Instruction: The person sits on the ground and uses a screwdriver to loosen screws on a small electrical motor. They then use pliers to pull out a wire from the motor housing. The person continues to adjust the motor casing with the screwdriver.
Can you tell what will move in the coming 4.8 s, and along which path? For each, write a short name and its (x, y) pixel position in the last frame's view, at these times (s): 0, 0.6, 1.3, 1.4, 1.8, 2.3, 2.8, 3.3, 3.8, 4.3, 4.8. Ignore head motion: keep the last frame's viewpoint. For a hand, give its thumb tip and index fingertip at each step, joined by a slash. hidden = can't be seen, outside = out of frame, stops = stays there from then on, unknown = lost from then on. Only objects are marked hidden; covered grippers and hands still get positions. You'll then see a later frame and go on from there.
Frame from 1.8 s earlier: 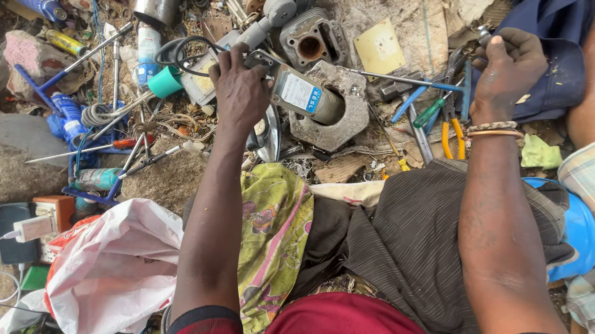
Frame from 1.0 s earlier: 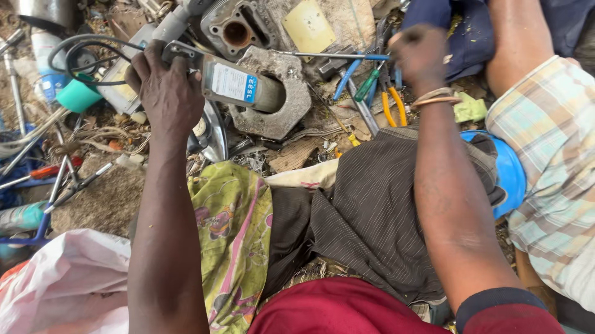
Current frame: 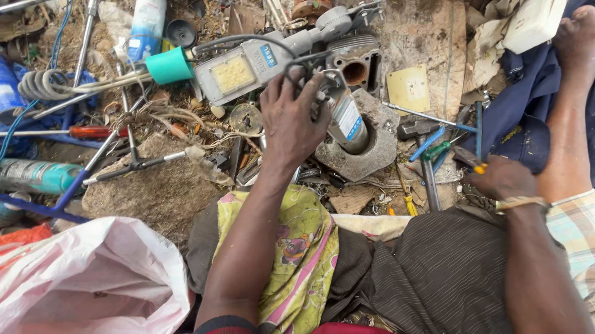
grey ribbed lamp housing with black cable: (344, 113) (343, 114) (341, 116) (341, 117) (342, 121) (343, 122) (342, 122) (340, 124) (338, 117) (339, 123) (337, 123)
yellow-handled pliers: (474, 163) (398, 177) (403, 116) (402, 112) (392, 107) (393, 111) (391, 108) (392, 114) (394, 92) (391, 111) (391, 114)
left hand: (325, 107)/(320, 80) (323, 95)/(326, 71) (318, 94)/(327, 75) (319, 95)/(328, 75) (321, 95)/(329, 75) (326, 93)/(333, 74) (325, 94)/(333, 74) (327, 95)/(332, 76) (327, 95)/(332, 76) (330, 94)/(335, 77) (337, 98)/(334, 78)
right hand: (471, 176)/(488, 167) (398, 179)/(380, 162) (411, 132)/(404, 110) (415, 123)/(402, 97) (422, 120)/(381, 93) (421, 123)/(377, 99) (423, 123)/(378, 102) (419, 129)/(379, 104) (426, 98)/(375, 92) (420, 124)/(380, 105) (416, 127)/(380, 105)

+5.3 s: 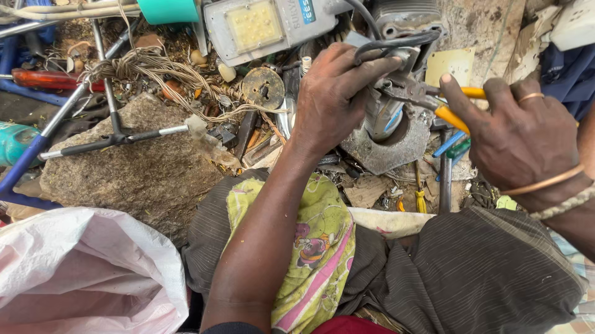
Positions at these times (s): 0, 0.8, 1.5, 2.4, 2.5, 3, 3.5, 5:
grey ribbed lamp housing with black cable: (386, 105) (387, 105) (385, 98) (387, 100) (386, 100) (386, 100) (388, 100) (382, 88)
yellow-handled pliers: (441, 100) (445, 102) (432, 121) (433, 133) (424, 128) (446, 97) (448, 95) (422, 164)
left hand: (378, 76)/(397, 56) (383, 68)/(395, 49) (368, 78)/(390, 56) (370, 54)/(378, 39) (369, 53)/(378, 39) (371, 53)/(380, 41) (368, 53)/(378, 32) (350, 51)/(350, 34)
right hand: (472, 121)/(449, 82) (479, 128)/(484, 76) (434, 142)/(446, 152) (442, 147)/(430, 121) (434, 149)/(424, 119) (474, 110)/(450, 81) (453, 129)/(486, 112) (424, 170)/(422, 155)

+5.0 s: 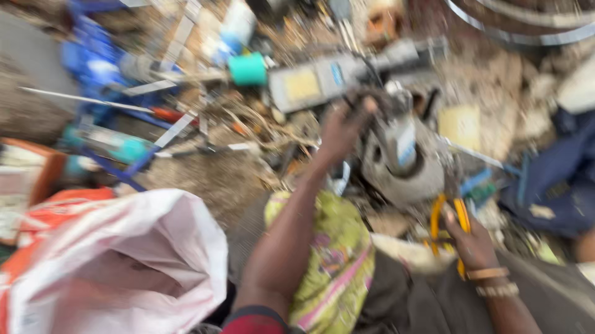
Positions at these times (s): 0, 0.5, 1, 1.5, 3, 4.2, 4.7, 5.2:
grey ribbed lamp housing with black cable: (398, 132) (394, 129) (412, 137) (392, 123) (363, 125) (374, 144) (378, 142) (379, 141)
yellow-handled pliers: (450, 212) (452, 208) (448, 208) (439, 211) (437, 221) stops
green-handled screwdriver: (483, 192) (483, 192) (483, 192) (483, 192) (472, 196) (441, 221) (414, 185) (414, 181)
left hand: (371, 103)/(372, 94) (372, 116)/(365, 76) (418, 162)/(402, 112) (358, 108)/(350, 86) (309, 82)/(316, 83) (330, 105)/(326, 87) (351, 96)/(354, 97) (352, 92)/(357, 101)
right hand: (450, 213)/(448, 202) (451, 198)/(448, 195) (443, 202)/(449, 197) (435, 212)/(445, 191) (465, 185)/(474, 182) (436, 227)/(446, 208) (422, 190)/(429, 172) (431, 191)/(431, 175)

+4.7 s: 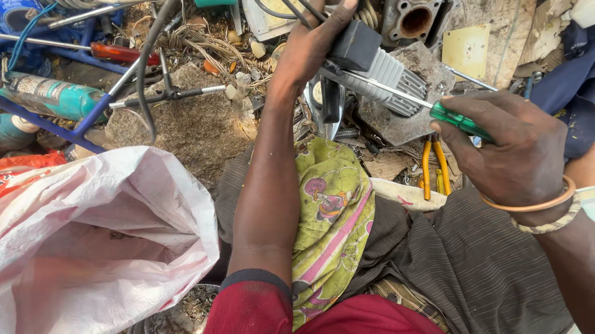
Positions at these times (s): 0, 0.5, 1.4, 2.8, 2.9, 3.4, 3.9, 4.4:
grey ribbed lamp housing with black cable: (377, 71) (377, 71) (382, 74) (372, 70) (371, 69) (363, 66) (361, 62) (411, 63)
green-handled screwdriver: (439, 110) (438, 107) (435, 78) (413, 38) (388, 48) (312, 138) (362, 130) (509, 124)
left hand: (346, 11)/(347, 16) (346, 7)/(350, 22) (342, 9)/(341, 36) outside/(333, 9) outside/(332, 8) (304, 25)/(273, 10) (337, 49)/(293, 21) (410, 21)/(374, 26)
right hand: (435, 122)/(445, 98) (442, 123)/(444, 103) (457, 120)/(427, 77) (414, 52)/(438, 14) (418, 48)/(440, 19) (305, 143)/(308, 131) (364, 141)/(366, 133) (505, 135)/(487, 131)

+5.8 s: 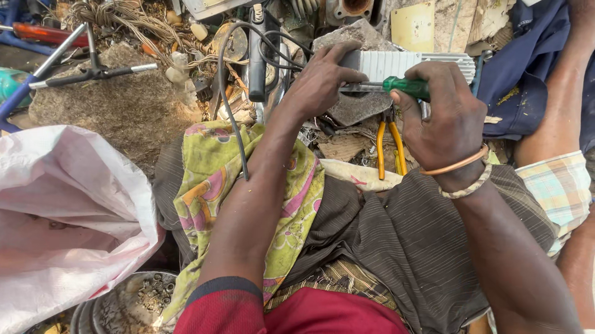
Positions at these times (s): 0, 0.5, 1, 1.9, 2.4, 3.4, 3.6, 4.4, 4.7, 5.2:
grey ribbed lamp housing with black cable: (400, 69) (397, 66) (377, 64) (377, 61) (382, 62) (403, 69) stops
green-handled screwdriver: (390, 85) (365, 87) (369, 72) (365, 81) (356, 83) (370, 76) (371, 76) (364, 74) (361, 78) (364, 71)
left hand: (328, 85)/(364, 79) (330, 88)/(366, 80) (331, 84)/(366, 71) (353, 83)/(367, 78) (360, 88)/(365, 79) (363, 79)/(366, 67) (347, 90)/(360, 47) (334, 79)/(352, 43) (335, 80)/(353, 44) (328, 82)/(349, 45)
right hand: (397, 91)/(417, 81) (366, 97)/(374, 80) (367, 91)/(373, 69) (368, 94)/(359, 81) (363, 90)/(343, 76) (342, 91)/(349, 70) (352, 84)/(361, 56) (345, 79)/(356, 61) (341, 81)/(353, 67) (350, 78)/(358, 52)

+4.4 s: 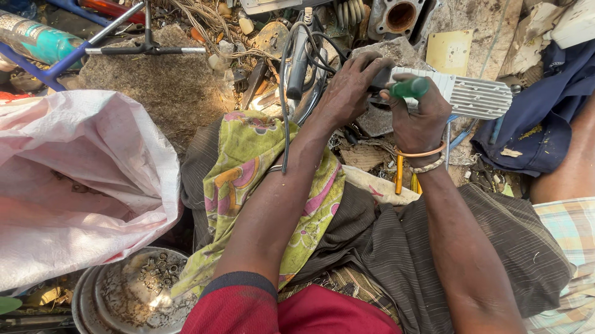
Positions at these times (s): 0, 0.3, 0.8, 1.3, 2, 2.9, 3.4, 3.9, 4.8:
grey ribbed lamp housing with black cable: (439, 90) (439, 90) (439, 90) (438, 91) (439, 93) (427, 91) (406, 98) (401, 98) (409, 95)
green-handled screwdriver: (402, 89) (397, 93) (402, 86) (401, 93) (405, 79) (435, 63) (405, 82) (398, 84) (407, 78)
left hand: (365, 91)/(389, 60) (366, 92)/(390, 61) (358, 94)/(386, 61) (356, 93)/(385, 62) (354, 94)/(381, 62) (356, 100)/(380, 66) (356, 96)/(346, 92) (354, 92)/(345, 90) (365, 84)/(354, 84)
right hand: (381, 91)/(396, 76) (377, 93)/(391, 81) (386, 91)/(399, 67) (376, 95)/(393, 88) (384, 91)/(394, 78) (430, 76)/(442, 75) (409, 96)/(418, 81) (403, 105)/(411, 86) (407, 95)/(418, 78)

